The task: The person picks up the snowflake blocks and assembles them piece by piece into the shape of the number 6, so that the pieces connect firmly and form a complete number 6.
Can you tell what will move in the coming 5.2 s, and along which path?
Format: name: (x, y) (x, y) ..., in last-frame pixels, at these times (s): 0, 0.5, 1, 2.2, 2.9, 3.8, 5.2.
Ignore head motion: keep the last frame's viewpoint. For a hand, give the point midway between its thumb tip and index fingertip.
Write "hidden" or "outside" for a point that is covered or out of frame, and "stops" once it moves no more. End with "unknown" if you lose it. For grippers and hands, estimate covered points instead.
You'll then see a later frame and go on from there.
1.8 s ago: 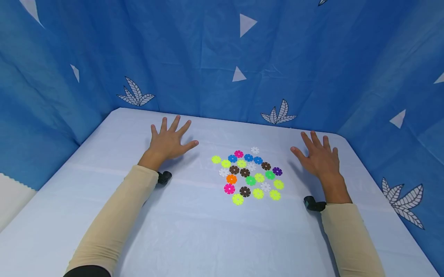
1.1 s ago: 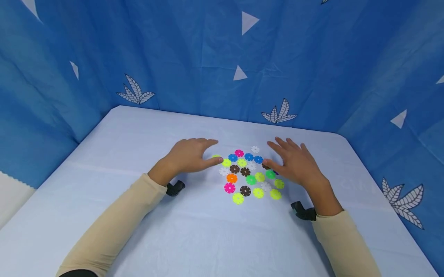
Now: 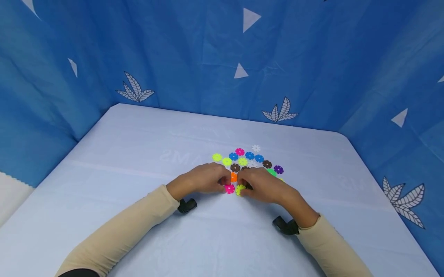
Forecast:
neon yellow snowflake block: (240, 190) (238, 189) (237, 188) (235, 187) (234, 187) (235, 186) (227, 181)

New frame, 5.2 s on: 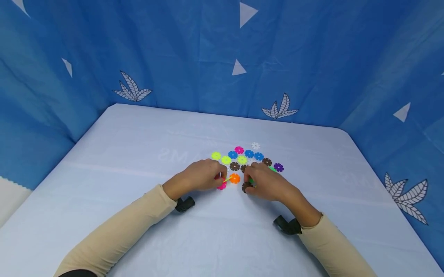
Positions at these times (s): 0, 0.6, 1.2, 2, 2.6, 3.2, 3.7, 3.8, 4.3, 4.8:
brown snowflake block: (246, 187) (238, 180) (236, 181) (236, 181) (235, 181) (232, 177) (230, 177) (230, 177) stops
neon yellow snowflake block: hidden (258, 191) (258, 191) (258, 191) (258, 191) (258, 191) (258, 191) (257, 190) (252, 181) (242, 179)
left hand: (222, 186) (226, 186) (228, 189) (228, 189) (227, 187) (231, 184) (230, 183) (229, 183) (230, 183) (232, 185)
right hand: (245, 190) (241, 181) (240, 181) (239, 182) (237, 182) (236, 176) (259, 191) (258, 193) (252, 182) (244, 182)

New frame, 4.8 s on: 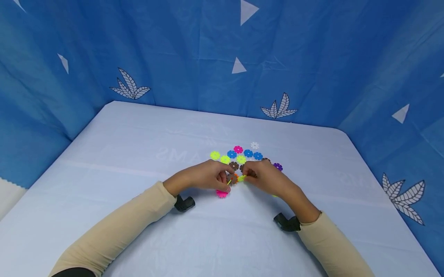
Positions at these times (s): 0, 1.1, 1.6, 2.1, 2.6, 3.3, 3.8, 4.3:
neon yellow snowflake block: (241, 178) (240, 180) (237, 179) (237, 180) (235, 178) stops

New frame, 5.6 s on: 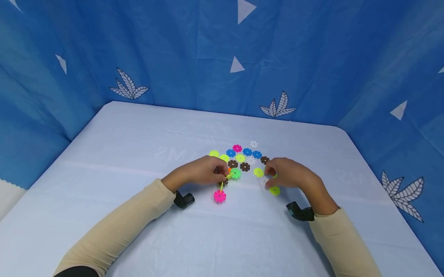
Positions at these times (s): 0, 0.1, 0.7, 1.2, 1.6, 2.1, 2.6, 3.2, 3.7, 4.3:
white snowflake block: (264, 182) (264, 182) (252, 173) (245, 175) (244, 174) (245, 174) (245, 174) (244, 174) stops
left hand: (225, 181) (225, 181) (225, 179) (229, 177) (229, 177) (228, 177) (229, 179) (229, 178) (229, 181) (234, 177)
right hand: (266, 184) (266, 184) (256, 175) (248, 178) (248, 178) (249, 178) (248, 179) (247, 180) (246, 181) (243, 179)

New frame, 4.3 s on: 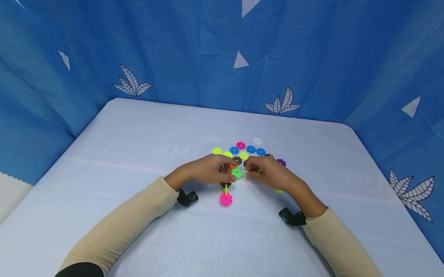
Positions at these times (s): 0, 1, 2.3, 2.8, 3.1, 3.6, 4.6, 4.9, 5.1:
pink snowflake block: (226, 199) (225, 204) (224, 205) (223, 206) (225, 206) (221, 207) (230, 198) (225, 197) (231, 199)
neon yellow snowflake block: (226, 190) (222, 194) (221, 196) (221, 197) (222, 197) (219, 197) (225, 190) (220, 189) (225, 192)
brown snowflake block: (225, 185) (219, 187) (219, 188) (219, 189) (220, 189) (217, 189) (219, 184) (216, 183) (219, 186)
green snowflake block: (237, 173) (228, 175) (229, 177) (229, 178) (229, 178) (227, 179) (222, 171) stops
white snowflake block: (243, 172) (232, 171) (234, 172) (235, 175) (235, 175) (234, 177) (227, 167) stops
neon yellow snowflake block: (279, 191) (279, 191) (246, 173) (245, 175) (244, 175) (242, 177) (234, 164) stops
left hand: (236, 175) (228, 172) (231, 175) (231, 177) (231, 176) (231, 178) (223, 170) stops
right hand: (246, 177) (275, 185) (249, 172) (248, 174) (247, 174) (246, 177) (282, 176) (284, 180) (279, 176)

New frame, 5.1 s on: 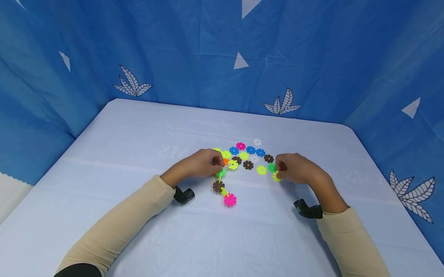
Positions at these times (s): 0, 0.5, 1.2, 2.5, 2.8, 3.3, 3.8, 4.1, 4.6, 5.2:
pink snowflake block: (230, 200) (232, 201) (235, 204) (236, 205) (236, 205) (236, 205) (237, 205) (236, 205) (239, 205) (240, 204)
neon yellow snowflake block: (224, 192) (226, 193) (228, 196) (229, 197) (229, 198) (229, 198) (230, 198) (230, 198) (231, 199) (233, 200)
brown snowflake block: (219, 186) (220, 188) (221, 191) (223, 193) (222, 192) (223, 192) (223, 193) (223, 192) (224, 194) (224, 197)
neon yellow snowflake block: (220, 178) (220, 180) (222, 182) (222, 184) (223, 184) (223, 184) (223, 184) (223, 184) (222, 186) (221, 188)
green snowflake block: (221, 173) (221, 175) (221, 177) (222, 178) (222, 178) (222, 179) (222, 179) (222, 180) (220, 181) (218, 182)
neon yellow snowflake block: (277, 176) (261, 164) (242, 167) (242, 168) (241, 168) (241, 168) (241, 168) (242, 169) (239, 169) (234, 168)
right hand: (278, 177) (263, 167) (244, 172) (246, 172) (244, 173) (243, 173) (243, 173) (247, 173) (261, 175) (264, 174)

